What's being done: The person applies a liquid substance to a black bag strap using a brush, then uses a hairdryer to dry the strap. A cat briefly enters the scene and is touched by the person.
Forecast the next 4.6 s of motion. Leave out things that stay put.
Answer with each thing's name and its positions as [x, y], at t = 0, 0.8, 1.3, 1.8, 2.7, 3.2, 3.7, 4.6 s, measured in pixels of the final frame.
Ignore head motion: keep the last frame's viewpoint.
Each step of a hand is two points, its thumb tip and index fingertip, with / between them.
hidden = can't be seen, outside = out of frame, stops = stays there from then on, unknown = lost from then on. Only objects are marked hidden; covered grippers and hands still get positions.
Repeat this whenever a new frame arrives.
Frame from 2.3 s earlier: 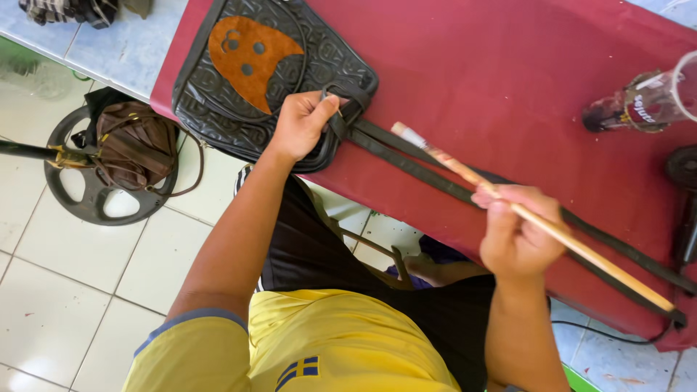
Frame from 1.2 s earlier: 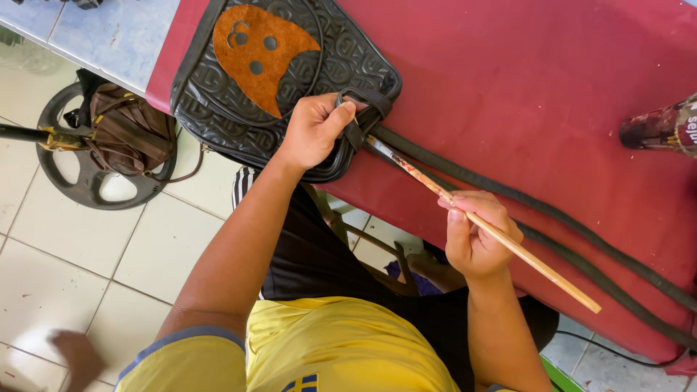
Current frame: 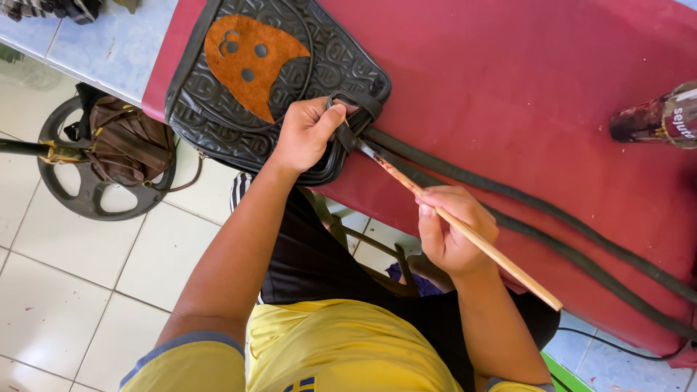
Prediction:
long wooden paintbrush: [457, 223] [453, 230] [463, 243] [456, 240] [485, 252] [467, 251] [486, 264] [476, 267]
left hand: [340, 107]/[345, 126] [341, 105]/[344, 128] [335, 106]/[340, 126] [338, 106]/[346, 122] [335, 105]/[346, 115] stops
right hand: [422, 203]/[419, 199] [423, 206]/[420, 205] [432, 214]/[430, 212] [422, 213]/[419, 210] [451, 217]/[448, 216] [441, 223]/[436, 221] [452, 234]/[448, 230] [449, 236]/[445, 234]

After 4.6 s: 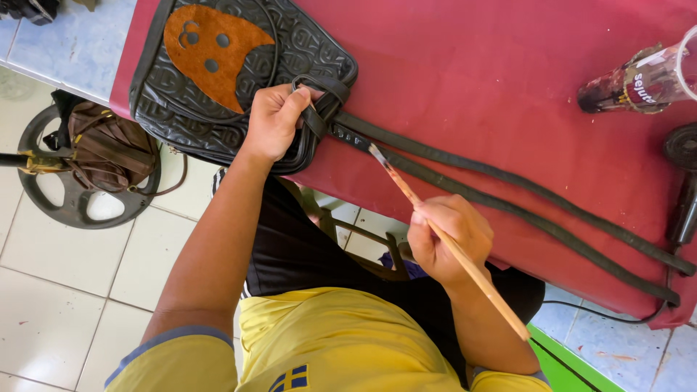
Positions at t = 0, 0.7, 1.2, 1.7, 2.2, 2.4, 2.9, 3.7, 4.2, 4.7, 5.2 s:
long wooden paintbrush: [445, 238] [461, 238] [474, 241] [451, 235] [464, 250] [464, 246] [492, 241] [493, 247] [465, 237] [432, 234] [410, 201]
left hand: [304, 92]/[316, 104] [301, 90]/[315, 100] [301, 91]/[313, 98] [305, 88]/[302, 119] [305, 88]/[302, 120] [305, 88]/[303, 117] [305, 88]/[302, 119] [304, 88]/[298, 119] [305, 87]/[298, 120] [305, 87]/[302, 119] [305, 89]/[320, 102]
right hand: [418, 210]/[415, 209] [430, 210]/[427, 209] [444, 211]/[443, 211] [431, 212]/[428, 211] [435, 220]/[435, 220] [440, 216]/[438, 216] [460, 212]/[458, 210] [459, 212]/[460, 214] [441, 211]/[440, 211] [410, 209]/[409, 208] [384, 181]/[383, 177]

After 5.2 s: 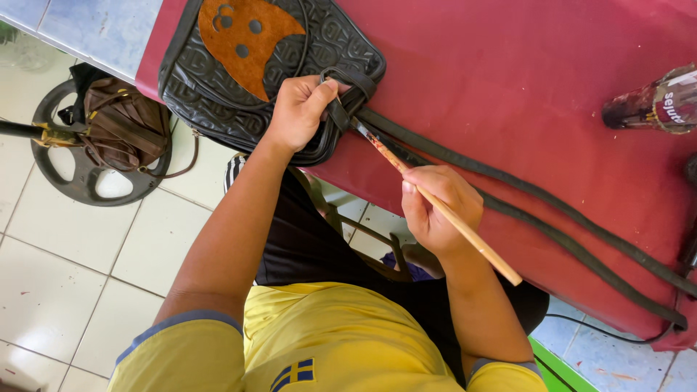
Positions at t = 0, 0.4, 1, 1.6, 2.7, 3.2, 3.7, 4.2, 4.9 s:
long wooden paintbrush: [436, 201] [443, 195] [449, 203] [483, 221] [545, 242] [556, 251] [551, 253] [573, 266] [566, 258]
left hand: [332, 82]/[345, 96] [333, 83]/[339, 102] [330, 84]/[341, 95] [330, 83]/[340, 95] [328, 80]/[330, 109] [326, 80]/[336, 99] [327, 80]/[328, 105] stops
right hand: [410, 180]/[409, 176] [415, 174]/[410, 173] [418, 180]/[416, 180] [454, 195]/[450, 196] [484, 200]/[496, 204] [507, 204]/[508, 210] [499, 209]/[507, 219] [512, 214]/[517, 225] [514, 214]/[520, 228]

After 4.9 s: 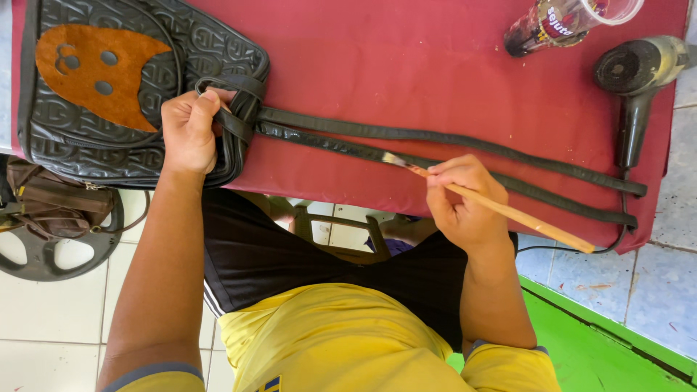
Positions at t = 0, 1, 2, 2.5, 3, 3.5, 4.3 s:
long wooden paintbrush: [486, 203] [683, 23] hidden hidden hidden hidden hidden
left hand: [214, 90]/[228, 111] [211, 97]/[219, 123] [216, 97]/[233, 124] [216, 98]/[234, 122] [216, 98]/[235, 122] [218, 99]/[228, 130] [218, 94]/[227, 129]
right hand: [430, 173]/[437, 186] [599, 40]/[691, 9] [392, 155]/[407, 161] stops

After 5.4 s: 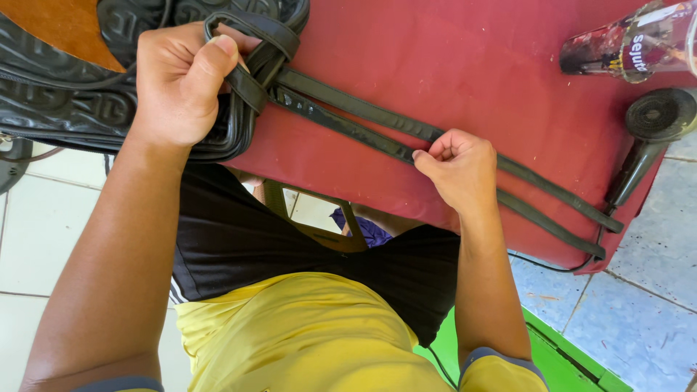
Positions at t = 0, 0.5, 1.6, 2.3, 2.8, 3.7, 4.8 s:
long wooden paintbrush: hidden hidden outside outside outside [595, 259] [581, 252]
left hand: [229, 35]/[231, 87] [230, 35]/[227, 85] [218, 31]/[232, 77] [206, 28]/[221, 55] [209, 26]/[224, 52] [220, 19]/[230, 54] [220, 20]/[228, 60]
right hand: [417, 154]/[434, 166] [420, 153]/[436, 165] [647, 199]/[619, 201] outside outside [554, 214]/[530, 218] [531, 207]/[516, 220]

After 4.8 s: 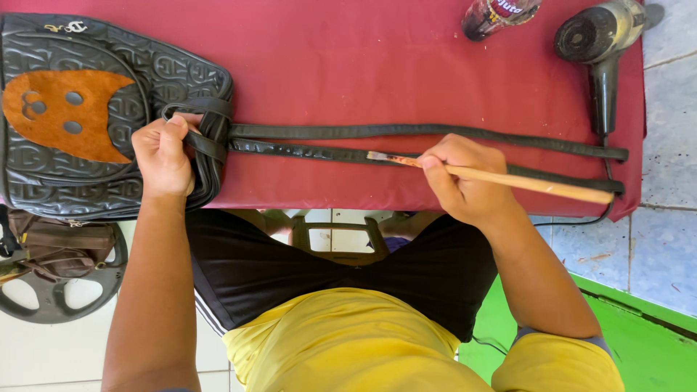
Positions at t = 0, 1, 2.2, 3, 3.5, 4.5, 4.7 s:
long wooden paintbrush: [487, 176] [536, 177] [505, 185] [556, 157] [592, 195] [548, 225] [482, 213]
left hand: [181, 113]/[195, 136] [181, 112]/[194, 134] [180, 121]/[197, 136] [178, 121]/[193, 137] [178, 119]/[190, 137] [185, 120]/[182, 108] [185, 117]/[181, 104]
right hand: [428, 155]/[427, 171] [463, 153]/[461, 172] [449, 165]/[448, 179] [499, 148]/[493, 160] [528, 159]/[509, 170] [502, 193]/[485, 197] [440, 187]/[426, 188]

